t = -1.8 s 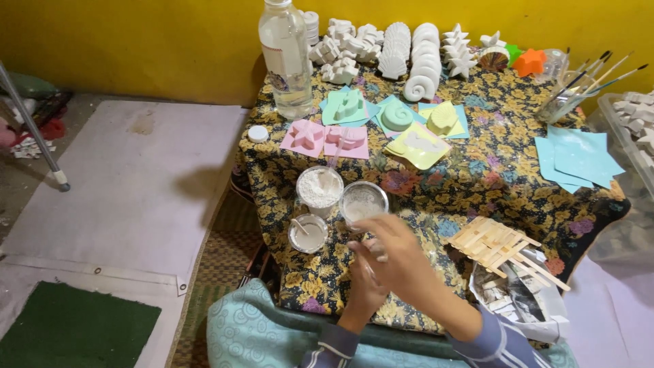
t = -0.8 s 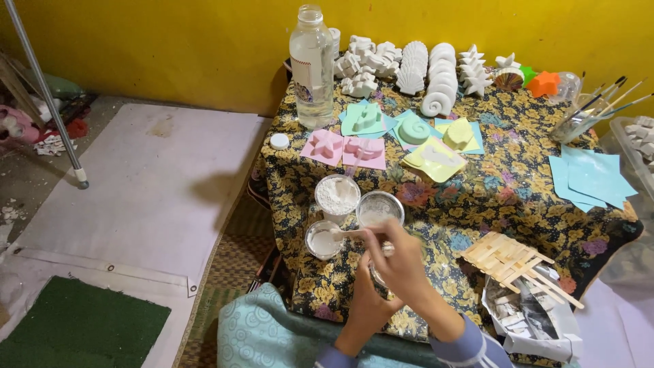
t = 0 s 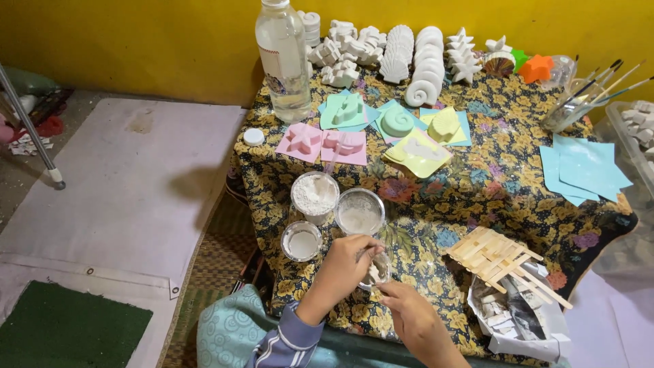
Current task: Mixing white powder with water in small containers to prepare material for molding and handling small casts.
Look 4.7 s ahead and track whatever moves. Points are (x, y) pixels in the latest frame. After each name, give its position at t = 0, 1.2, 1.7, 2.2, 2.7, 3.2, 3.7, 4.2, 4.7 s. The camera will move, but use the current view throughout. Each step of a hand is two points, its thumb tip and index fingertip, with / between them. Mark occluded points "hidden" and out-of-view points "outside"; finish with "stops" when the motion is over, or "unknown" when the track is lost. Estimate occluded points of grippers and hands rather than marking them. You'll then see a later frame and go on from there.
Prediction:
small plastic spoon: (370, 265) (370, 265) (367, 277) (361, 286) (362, 294) (357, 291) (362, 285) (368, 267) (369, 262)
wooden craft stick: (379, 284) (382, 279) (387, 281) (388, 269) (375, 277) (367, 273) (379, 268) (392, 270) (385, 270)
left hand: (379, 252)/(383, 248) (359, 257)/(370, 252) (372, 268)/(376, 258) (363, 300)/(367, 297) (369, 305)/(366, 302) (360, 299)/(364, 297) (359, 276)/(367, 276) (362, 259)/(366, 251) (362, 259)/(367, 250)
right hand: (387, 305)/(381, 296) (390, 285)/(386, 285) (395, 294)/(393, 280) (390, 279)/(394, 272) (381, 287)/(377, 283) (370, 276)/(372, 280) (392, 278)/(386, 275) (407, 275)/(405, 268) (394, 275)/(391, 280)

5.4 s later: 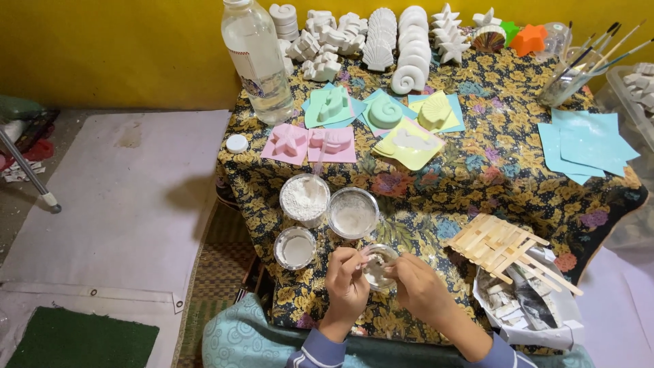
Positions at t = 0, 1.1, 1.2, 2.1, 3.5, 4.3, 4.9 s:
small plastic spoon: (367, 262) (365, 257) (366, 257) (369, 259) (372, 259) (374, 269) (367, 276)
wooden craft stick: (385, 265) (403, 265) (400, 263) (380, 267) (394, 276) (390, 246) (384, 251)
left hand: (357, 262)/(363, 256) (362, 262)/(364, 257) (364, 267)/(364, 260) (367, 266)/(366, 258) (364, 267)/(372, 265) (369, 271)/(377, 270) (364, 288)/(370, 287)
right hand: (396, 271)/(395, 280) (407, 276)/(413, 276) (406, 275)/(409, 275) (388, 287)/(397, 297) (400, 298)/(407, 299) (391, 241)/(390, 237) (382, 256)/(390, 260)

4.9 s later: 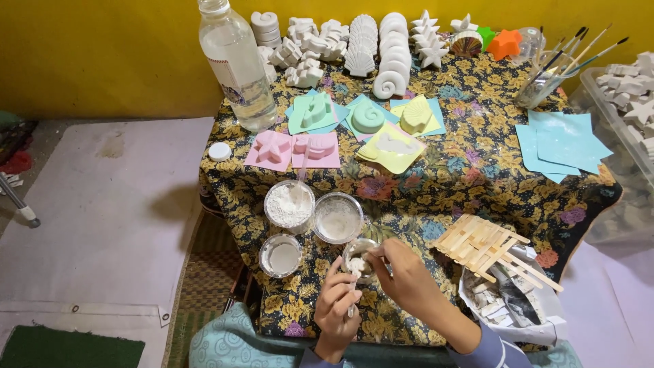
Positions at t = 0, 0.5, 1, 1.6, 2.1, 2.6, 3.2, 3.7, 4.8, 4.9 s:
small plastic spoon: (354, 281) (351, 278) (362, 261) (361, 263) (354, 261) (355, 277) (359, 278) (357, 283) stops
wooden craft stick: (371, 255) (373, 263) (374, 274) (373, 271) (378, 273) (376, 266) (383, 260) (378, 267) (376, 260) (373, 263)
left hand: (352, 293)/(357, 291) (348, 281)/(354, 283) (350, 260)/(356, 252) (349, 258)/(356, 249) (349, 264)/(354, 263) (348, 293)/(358, 291) (362, 299)/(365, 298) (358, 297)/(365, 296) (356, 308)/(356, 307) (354, 302)/(362, 301)
right hand: (369, 260)/(377, 264) (374, 271)/(378, 270) (391, 273)/(381, 279) (391, 270)/(381, 277) (388, 277)/(384, 276) (391, 271)/(387, 267) (397, 265)/(403, 265) (390, 275)/(394, 277) (383, 268)/(383, 267) (379, 273)/(381, 273)

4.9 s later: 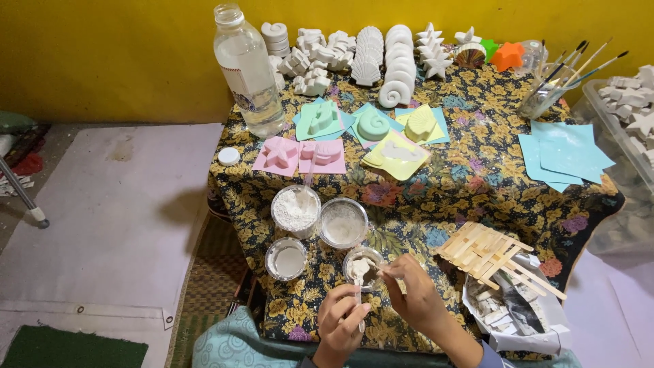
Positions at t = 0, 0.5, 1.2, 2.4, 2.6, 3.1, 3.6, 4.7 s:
small clear mixing cup with white paste: (363, 269) (363, 269) (363, 269) (392, 287) stops
small plastic spoon: (359, 284) (365, 288) (358, 292) (397, 290) (393, 295) (388, 288) stops
left hand: (358, 305)/(367, 303) (365, 300)/(373, 296) (361, 297)/(347, 285) (405, 294)/(392, 267) (400, 289)/(385, 262) (398, 288)/(384, 266) (407, 295)/(391, 269) (409, 310)/(405, 275)
right hand: (383, 277)/(385, 277) (402, 269)/(408, 265) (281, 256)/(287, 253) (406, 302)/(400, 291) (411, 317)/(401, 308) (411, 294)/(392, 293) (419, 295)/(396, 292) (406, 307)/(402, 304)

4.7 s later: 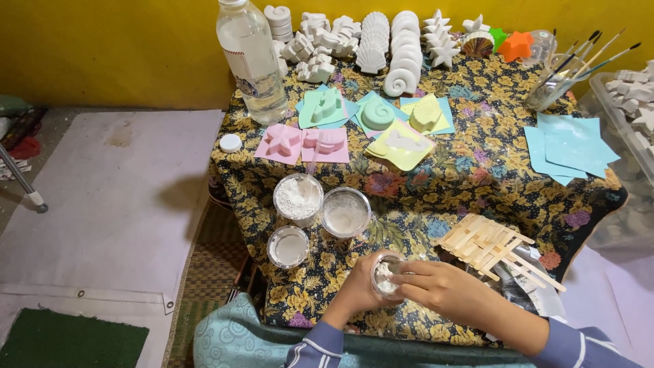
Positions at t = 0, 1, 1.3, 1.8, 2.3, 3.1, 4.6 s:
small plastic spoon: (388, 273) (385, 285) (388, 289) (379, 276) (387, 285) (386, 281) (397, 291)
left hand: (407, 298)/(404, 264) (401, 290)/(379, 258) (404, 290)/(383, 258) (399, 284)/(383, 260) (404, 288)/(383, 259) (400, 284)/(383, 260) (403, 287)/(387, 264)
right hand: (404, 296)/(400, 293) (415, 290)/(398, 293) (420, 296)/(400, 303) (393, 287)/(386, 288) (409, 295)/(397, 300) (403, 296)/(394, 294) (439, 290)/(411, 303)

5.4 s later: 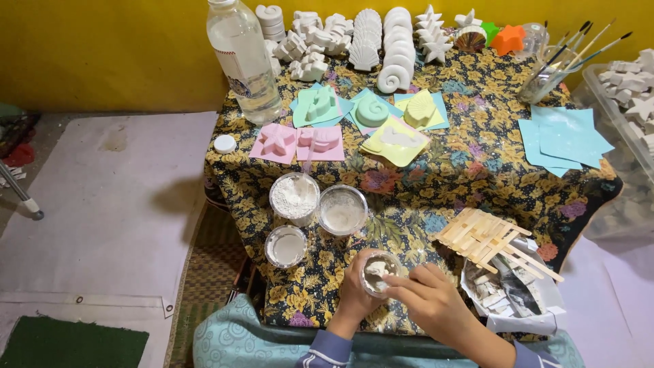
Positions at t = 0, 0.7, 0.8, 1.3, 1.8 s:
small plastic spoon: (380, 272) (395, 277) (397, 277) (378, 273) (382, 281)

